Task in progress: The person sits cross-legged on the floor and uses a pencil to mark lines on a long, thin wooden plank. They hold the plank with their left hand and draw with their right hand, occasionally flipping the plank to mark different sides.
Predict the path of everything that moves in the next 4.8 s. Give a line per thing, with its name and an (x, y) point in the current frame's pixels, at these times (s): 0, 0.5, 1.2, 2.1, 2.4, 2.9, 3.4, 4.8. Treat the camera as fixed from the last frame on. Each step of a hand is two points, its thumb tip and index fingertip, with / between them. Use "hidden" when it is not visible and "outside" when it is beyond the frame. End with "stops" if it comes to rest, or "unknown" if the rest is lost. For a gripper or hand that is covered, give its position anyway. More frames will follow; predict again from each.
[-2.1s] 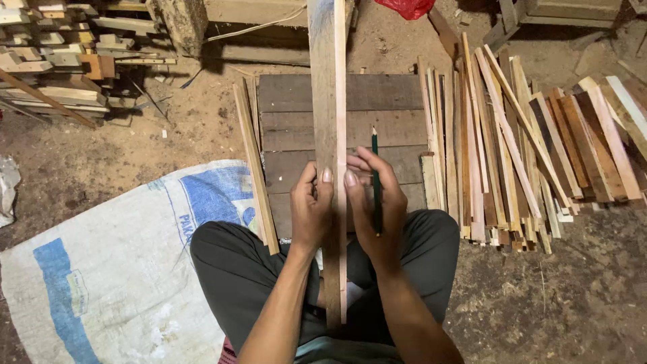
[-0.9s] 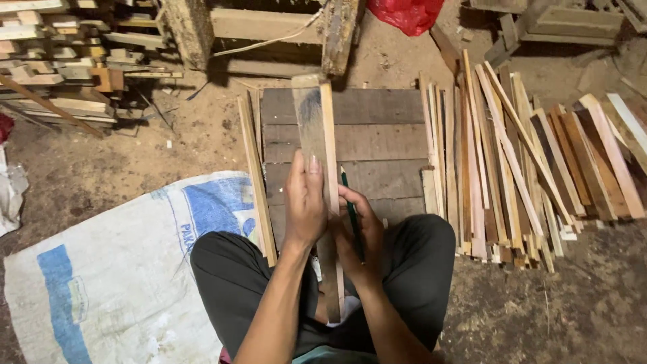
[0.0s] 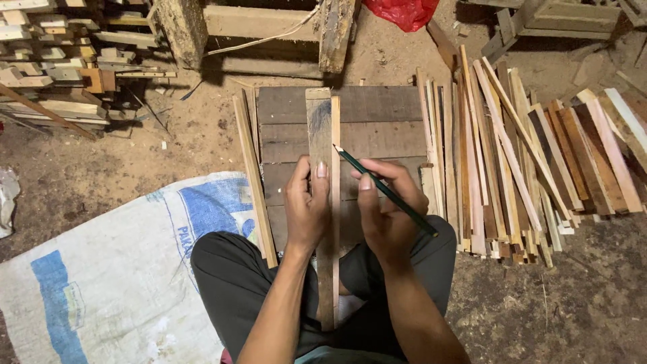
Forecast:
green pencil: (385, 190) (364, 241) (363, 248) (388, 226) (381, 175) (374, 173) (367, 239) (353, 229)
wide grey-brown wooden plank: (322, 207) (308, 199) (306, 208) (318, 215) (323, 218) (323, 215) (306, 211) (297, 197)
thin pale pink wooden strip: (336, 210) (322, 202) (320, 212) (332, 219) (337, 221) (336, 218) (319, 214) (312, 200)
left hand: (318, 166)/(327, 175) (300, 155)/(314, 164) (300, 164)/(307, 179) (312, 176)/(321, 185) (320, 179)/(327, 185) (321, 179)/(327, 184) (296, 170)/(307, 178) (283, 156)/(298, 160)
right hand: (368, 176)/(362, 164) (347, 223)/(333, 220) (343, 234)/(335, 232) (368, 208)/(354, 202) (363, 155)/(352, 146) (360, 153)/(349, 143) (344, 222)/(335, 215) (337, 213)/(326, 209)

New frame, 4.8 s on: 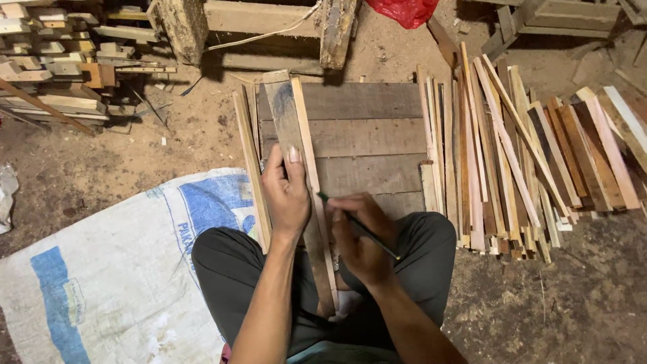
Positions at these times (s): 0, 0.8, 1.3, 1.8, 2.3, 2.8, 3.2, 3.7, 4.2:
green pencil: (358, 224) (359, 245) (346, 220) (351, 205) (369, 201) (360, 187) (361, 235) (350, 226) (350, 209)
wide grey-brown wooden plank: (301, 193) (294, 181) (297, 186) (309, 169) (307, 170) (310, 169) (291, 156) (287, 154) (285, 153)
thin pale pink wooden strip: (316, 196) (309, 183) (315, 188) (323, 171) (323, 173) (324, 172) (306, 158) stops
left hand: (288, 152)/(302, 157) (279, 137)/(294, 133) (280, 141)/(296, 143) (314, 175)/(321, 179) (308, 164)/(314, 174) (312, 164)/(319, 173) (289, 149)/(292, 169) (286, 146)/(297, 154) (285, 142)/(294, 150)
right hand: (341, 209)/(331, 205) (342, 231)/(333, 222) (314, 224)/(323, 190) (323, 203)/(333, 173) (357, 192)/(358, 173) (346, 173)/(335, 165) (345, 226)/(334, 223) (336, 216)/(325, 207) (334, 197)/(320, 192)

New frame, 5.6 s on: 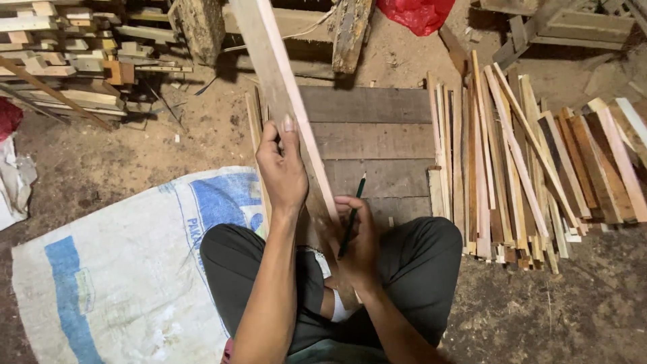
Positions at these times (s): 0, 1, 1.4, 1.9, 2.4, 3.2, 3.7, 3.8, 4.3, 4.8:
green pencil: (352, 215) (385, 187) (371, 232) (368, 210) (368, 199) (358, 220) (358, 222) (352, 227) (359, 211) (391, 208)
wide grey-brown wooden plank: (293, 142) (311, 136) (302, 133) (307, 131) (307, 129) (290, 119) (289, 119) (289, 118) (309, 112) (307, 113)
thin pale pink wooden strip: (310, 144) (326, 138) (316, 135) (320, 134) (320, 131) (305, 122) (304, 122) (306, 121) (326, 115) (324, 116)
left hand: (289, 124)/(301, 133) (316, 158)/(318, 160) (303, 152)/(307, 157) (312, 152)/(316, 153) (308, 145)/(313, 147) (294, 133)/(297, 139) (293, 131)/(298, 139) (296, 131)/(301, 137) (323, 168)/(330, 162) (318, 166)/(324, 161)
right hand: (320, 221)/(336, 200) (364, 176)/(357, 165) (348, 214)/(340, 209) (350, 199)/(336, 190) (351, 189)/(336, 182) (345, 215)/(331, 208) (329, 224)/(338, 202) (323, 231)/(334, 207) (335, 210)/(347, 185) (369, 191)/(355, 179)

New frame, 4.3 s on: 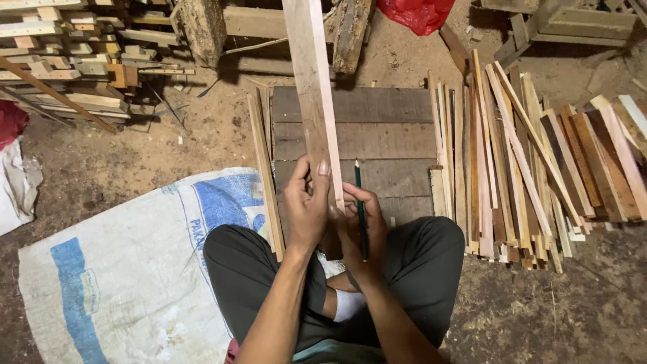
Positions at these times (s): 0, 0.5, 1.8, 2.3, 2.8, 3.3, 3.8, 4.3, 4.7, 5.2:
green pencil: (361, 209) (393, 206) (350, 195) (348, 202) (325, 209) (300, 214) (321, 217) (341, 220) (419, 213) (484, 218)
wide grey-brown wooden plank: (311, 111) (310, 112) (296, 112) (282, 113) (232, 124) (217, 123) (232, 128) (267, 125) (370, 132) (461, 158)
thin pale pink wooden strip: (329, 113) (326, 114) (314, 113) (318, 115) (292, 127) (268, 140) (270, 168) (274, 172) stops
left hand: (326, 166)/(332, 160) (321, 165)/(326, 160) (308, 159)/(316, 145) (291, 170)/(297, 150) (254, 185)/(263, 172) (242, 188)/(250, 178) (253, 196)/(262, 189) (291, 193)/(297, 189) (373, 200)/(376, 199) (460, 202)/(454, 203)
right hand: (337, 208)/(350, 184) (371, 188)/(357, 177) (333, 185)/(329, 168) (334, 188)/(333, 174) (310, 198)/(309, 186) (288, 202)/(292, 197) (287, 217)/(283, 212) (332, 205)/(334, 196) (413, 198)/(414, 191) (470, 206)/(483, 197)

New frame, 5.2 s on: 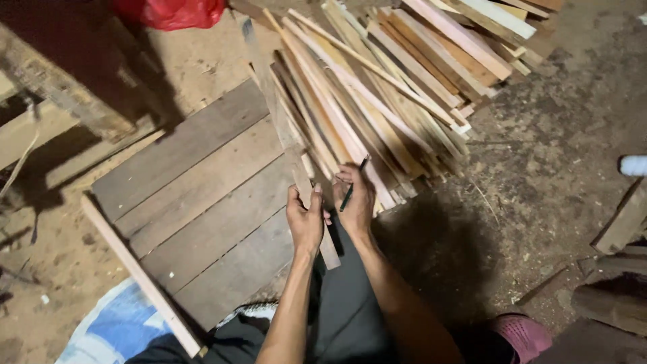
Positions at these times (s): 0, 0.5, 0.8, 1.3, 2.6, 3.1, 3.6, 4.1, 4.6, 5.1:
green pencil: (353, 184) (366, 160) (364, 166) (344, 226) (259, 284) (220, 280) (221, 283) (225, 274) (221, 293) (214, 296)
wide grey-brown wooden plank: (289, 147) (308, 146) (309, 145) (266, 151) (177, 213) (173, 218) (156, 232) (147, 243) stops
thin orange-tan wooden strip: (312, 93) (312, 93) (316, 89) (262, 103) (176, 218) (165, 223) (185, 221) (193, 217) (168, 232) (161, 234)
left hand: (317, 189)/(315, 192) (332, 180)/(328, 182) (333, 180)/(331, 183) (288, 186)/(296, 189) (223, 287)/(223, 265) (231, 313)/(223, 289) (212, 315)/(227, 308) (210, 313)/(220, 307) (209, 315)/(223, 327) (207, 319)/(221, 326)
right hand: (334, 181)/(339, 166) (354, 163)/(361, 145) (351, 167)/(354, 152) (318, 215)/(321, 198) (226, 271)/(224, 249) (179, 294)/(191, 262) (194, 280)/(195, 266) (194, 275)/(192, 255) (188, 279)/(210, 297) (180, 284)/(197, 303)

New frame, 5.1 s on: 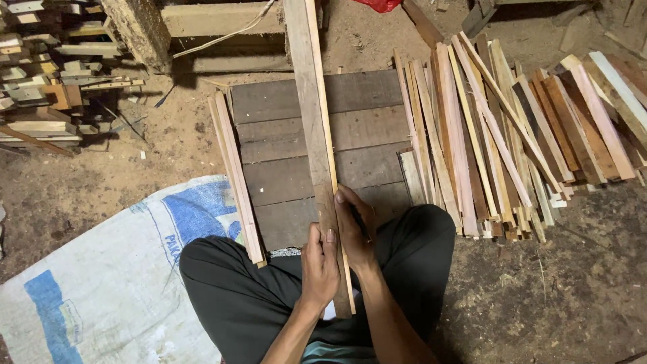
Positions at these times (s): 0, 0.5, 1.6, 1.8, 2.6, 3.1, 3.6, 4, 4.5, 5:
green pencil: (358, 217) (357, 215) (347, 213) (342, 212) (341, 219) (340, 219) (341, 219) (342, 226) (334, 229) (341, 219)
wide grey-brown wooden plank: (316, 150) (313, 149) (311, 150) (303, 152) (295, 156) (296, 158) (297, 161) (278, 149) (277, 148) (295, 143)
thin orange-tan wooden strip: (330, 150) (327, 149) (323, 150) (316, 152) (308, 155) (308, 157) (309, 160) (290, 148) (289, 147) (308, 142)
left hand: (329, 234)/(330, 246) (328, 233)/(327, 249) (296, 203)/(305, 195) (284, 156)/(290, 139) (292, 147)/(291, 143) (291, 147)/(290, 139) (294, 147)/(293, 136) (266, 120)/(263, 109) (268, 120)/(261, 107) (305, 173)/(311, 168)
right hand: (340, 193)/(338, 216) (338, 192)/(337, 212) (322, 193)/(316, 196) (318, 200)/(314, 201) (326, 201)/(312, 209) (324, 199)/(318, 219) (325, 201)/(318, 218) (319, 210)/(308, 212) (306, 222)/(304, 210) (315, 210)/(312, 203)

